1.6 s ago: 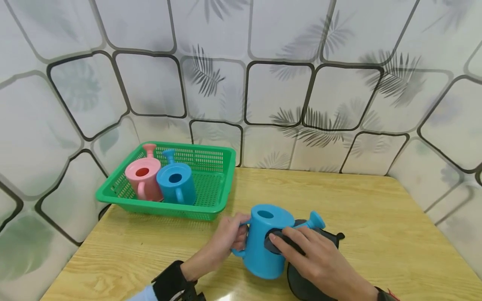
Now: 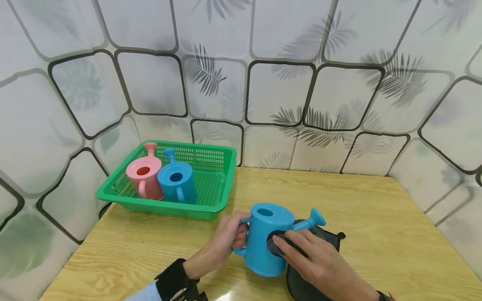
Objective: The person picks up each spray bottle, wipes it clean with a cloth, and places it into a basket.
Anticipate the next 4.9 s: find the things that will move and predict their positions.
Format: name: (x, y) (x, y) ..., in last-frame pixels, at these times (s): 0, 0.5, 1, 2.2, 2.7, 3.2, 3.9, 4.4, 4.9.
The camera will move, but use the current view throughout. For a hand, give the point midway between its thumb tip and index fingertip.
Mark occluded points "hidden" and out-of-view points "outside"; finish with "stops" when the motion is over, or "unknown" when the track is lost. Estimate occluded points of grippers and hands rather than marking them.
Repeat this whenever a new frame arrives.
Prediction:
blue watering can: (267, 239) (267, 230) (267, 236) (263, 230) (266, 232) (265, 233) (260, 221) (260, 221) (266, 231)
dark gray and blue cloth: (307, 259) (316, 248) (318, 247) (313, 239) (340, 232) (337, 235) (332, 238) (333, 238) (336, 237)
left hand: (243, 224) (241, 217) (241, 219) (235, 219) (241, 222) (239, 222) (229, 212) (230, 213) (236, 221)
right hand: (280, 247) (271, 270) (276, 266) (317, 221) (294, 219) (285, 234) (276, 258) (279, 256) (286, 237)

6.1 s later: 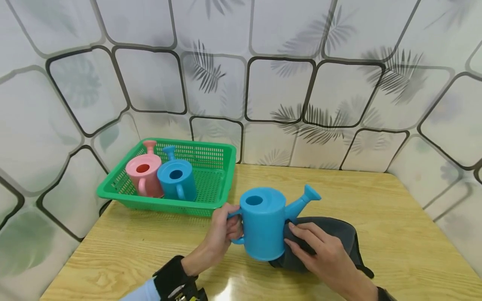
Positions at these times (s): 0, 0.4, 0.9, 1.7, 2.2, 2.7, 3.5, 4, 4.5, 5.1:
blue watering can: (264, 223) (260, 220) (266, 228) (268, 233) (267, 231) (267, 234) (270, 217) (265, 207) stops
dark gray and blue cloth: (334, 235) (331, 235) (312, 236) (328, 237) (333, 236) (309, 237) (311, 231) (310, 230) (328, 236) (325, 233)
right hand: (288, 236) (288, 241) (312, 210) (296, 221) (293, 227) (306, 215) (317, 209) (300, 222) (277, 247) (291, 230)

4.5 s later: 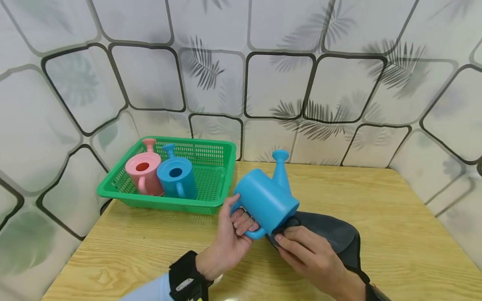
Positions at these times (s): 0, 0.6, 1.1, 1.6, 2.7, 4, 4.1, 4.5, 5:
dark gray and blue cloth: (328, 234) (325, 231) (302, 230) (327, 230) (325, 236) (326, 233) (325, 232) (326, 234) (316, 232)
left hand: (236, 207) (233, 207) (233, 210) (233, 209) (230, 208) (228, 208) stops
right hand: (277, 245) (291, 228) (301, 218) (289, 230) (272, 249) (283, 236) (280, 240) (276, 246) (289, 232)

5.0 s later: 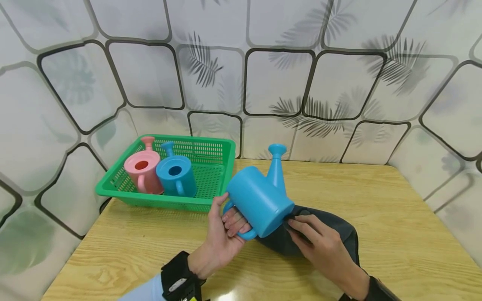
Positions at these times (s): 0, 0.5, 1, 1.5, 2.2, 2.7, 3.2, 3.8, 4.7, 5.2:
blue watering can: (261, 201) (260, 202) (261, 202) (262, 206) (267, 230) (271, 221) (273, 221) (266, 214) (267, 220) (271, 225)
dark gray and blue cloth: (316, 229) (305, 231) (325, 229) (327, 232) (346, 204) (329, 197) (330, 206) (308, 204) (298, 211) (303, 215)
left hand: (226, 207) (225, 207) (227, 207) (227, 208) (248, 225) (251, 226) (252, 228) (248, 222) (247, 226) (249, 230)
right hand: (288, 230) (294, 224) (280, 241) (286, 241) (367, 147) (286, 182) (279, 204) (277, 236) (280, 227) (287, 211)

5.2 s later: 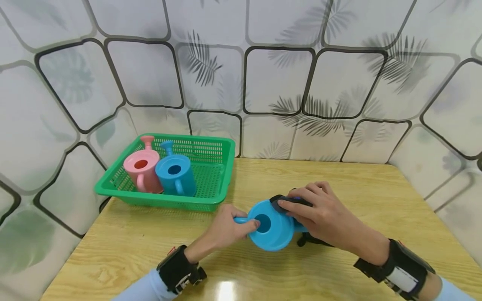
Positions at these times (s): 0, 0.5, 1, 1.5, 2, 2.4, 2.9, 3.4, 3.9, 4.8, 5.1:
blue watering can: (270, 225) (269, 223) (267, 224) (265, 224) (274, 231) (279, 235) (277, 236) (272, 229) (271, 222) (280, 235) (279, 235)
dark gray and blue cloth: (303, 215) (297, 212) (294, 214) (293, 214) (297, 210) (315, 227) (306, 219) (308, 220) (310, 220) (321, 234) (319, 235)
right hand: (286, 210) (288, 218) (287, 236) (288, 239) (292, 221) (286, 207) (279, 218) (284, 246) (281, 250) (292, 207) (291, 208)

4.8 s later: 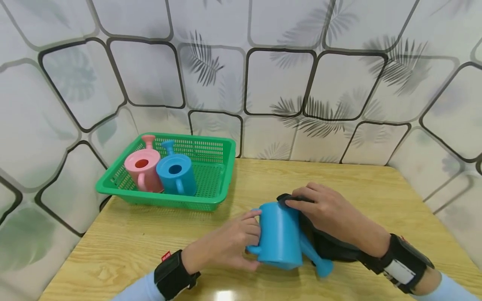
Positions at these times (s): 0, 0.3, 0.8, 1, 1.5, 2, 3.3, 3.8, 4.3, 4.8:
blue watering can: (280, 235) (280, 235) (279, 233) (279, 232) (275, 226) (273, 225) (279, 235) (271, 223) (270, 221) (273, 231)
dark gray and blue cloth: (321, 234) (320, 235) (314, 227) (305, 217) (301, 215) (300, 215) (312, 222) (303, 214) stops
left hand: (254, 255) (254, 256) (257, 256) (255, 253) (255, 246) (253, 246) (253, 257) (250, 244) (247, 245) (250, 254)
right hand: (293, 207) (292, 208) (290, 215) (290, 223) (290, 248) (293, 248) (299, 213) (295, 238) (299, 246) (294, 222)

